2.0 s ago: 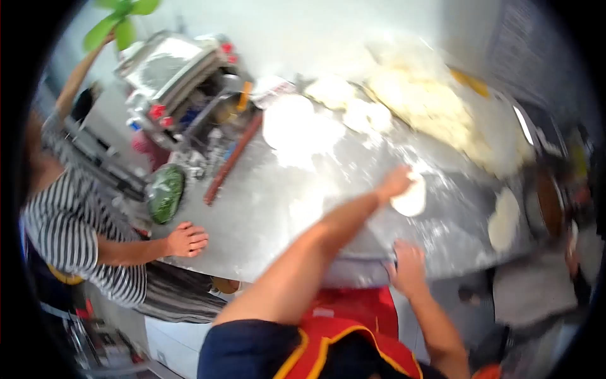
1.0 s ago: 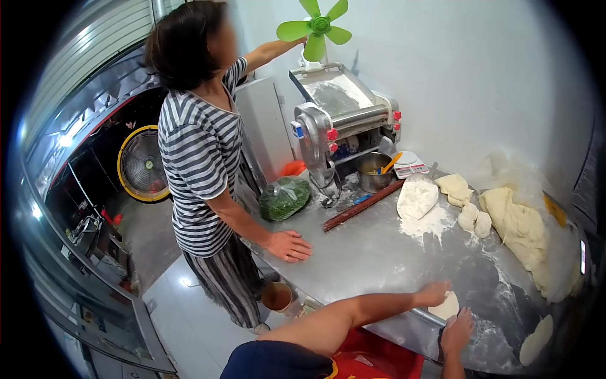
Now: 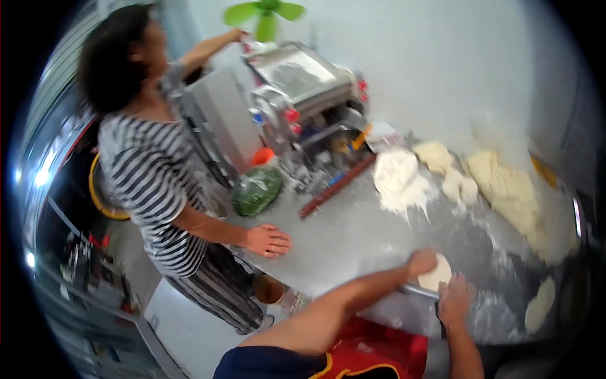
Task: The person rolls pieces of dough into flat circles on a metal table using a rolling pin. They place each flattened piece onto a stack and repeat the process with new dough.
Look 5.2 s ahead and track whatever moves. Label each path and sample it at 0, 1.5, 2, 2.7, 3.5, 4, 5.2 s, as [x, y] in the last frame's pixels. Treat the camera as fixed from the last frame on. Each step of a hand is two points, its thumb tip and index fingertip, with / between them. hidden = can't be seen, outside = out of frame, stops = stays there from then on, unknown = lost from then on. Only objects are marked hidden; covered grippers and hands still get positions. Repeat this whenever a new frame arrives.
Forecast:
metal rolling pin: [441, 298] [435, 283] [436, 279] [424, 305] [427, 308] [423, 308] [426, 304]
round piece of dough: [434, 272] [417, 274] [417, 274] [404, 278] [496, 263] stops
round piece of dough: [452, 190] [452, 190] [452, 190] [452, 190] [449, 194] [428, 229] [420, 283]
left hand: [434, 263]/[432, 260] [426, 266]/[421, 262] [422, 266]/[417, 262] [420, 274]/[416, 267] [451, 189]/[441, 184] [423, 227]/[426, 225] [416, 281]/[426, 272]
right hand: [446, 285]/[457, 275] [434, 258]/[445, 249] [431, 254]/[445, 243] [417, 306]/[431, 285] [414, 315]/[428, 296] [415, 316]/[428, 297] [431, 313]/[436, 300]

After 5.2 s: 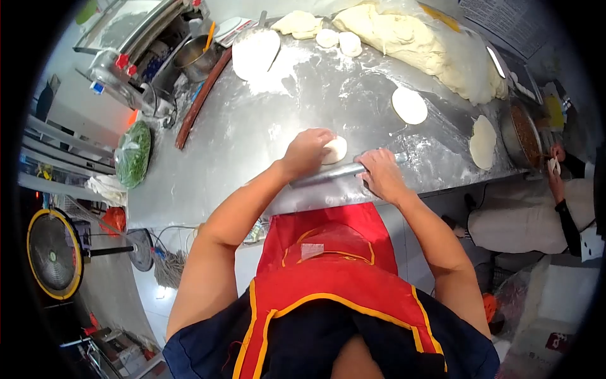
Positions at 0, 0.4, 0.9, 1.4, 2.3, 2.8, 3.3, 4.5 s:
metal rolling pin: [350, 169] [344, 143] [340, 105] [343, 140] [349, 151] [349, 160] [350, 163] [340, 140]
round piece of dough: [331, 150] [326, 138] [325, 115] [328, 122] [325, 138] [324, 147] [319, 152] [312, 152]
left hand: [327, 150]/[332, 136] [308, 139]/[298, 118] [306, 78]/[293, 63] [320, 118]/[310, 107] [323, 139]/[306, 129] [319, 142]/[312, 139] [311, 146]/[305, 144] [314, 137]/[307, 131]
right hand: [361, 176]/[359, 161] [349, 135]/[355, 117] [342, 80]/[352, 67] [354, 150]/[353, 137] [340, 127]/[348, 113] [339, 143]/[347, 126] [339, 148]/[347, 130] [320, 118]/[329, 103]

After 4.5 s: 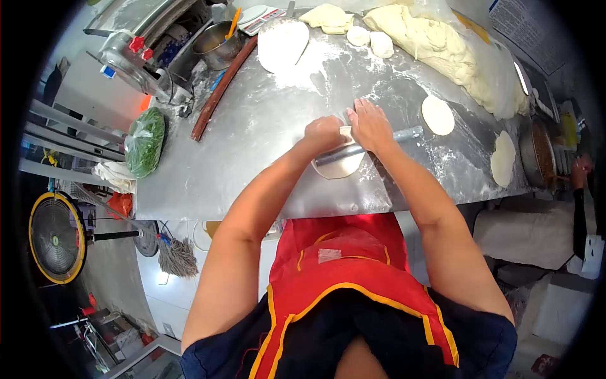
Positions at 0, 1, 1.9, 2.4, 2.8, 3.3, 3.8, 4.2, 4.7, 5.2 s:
metal rolling pin: [369, 146] [375, 166] [385, 176] [386, 175] [384, 178] [390, 176] stops
round piece of dough: [338, 154] [343, 153] [442, 117] stops
round piece of dough: [383, 49] [383, 49] [387, 48] [371, 52] [321, 58] [354, 111] hidden hidden hidden hidden
left hand: [344, 140]/[336, 133] [340, 145]/[339, 145] [390, 55]/[385, 43] [373, 49]/[365, 42] [329, 55]/[332, 51] [363, 108]/[353, 106] [353, 104]/[349, 90] [351, 100]/[350, 85] stops
right hand: [351, 121]/[360, 105] [362, 148]/[371, 125] [372, 194]/[370, 168] [373, 192]/[372, 169] [370, 195]/[371, 168] [371, 192]/[375, 167] stops

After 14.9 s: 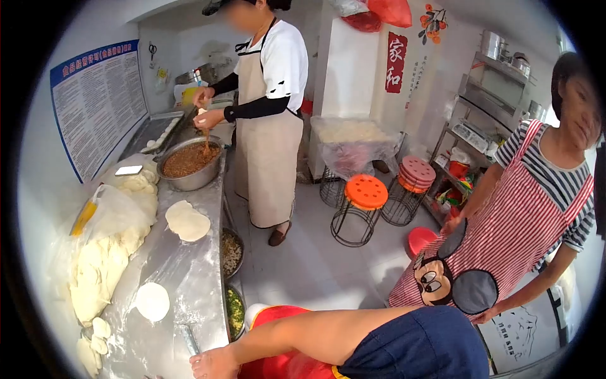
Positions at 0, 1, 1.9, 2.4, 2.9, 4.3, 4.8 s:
metal rolling pin: hidden [201, 364] [200, 365] [201, 367] [200, 367] outside outside

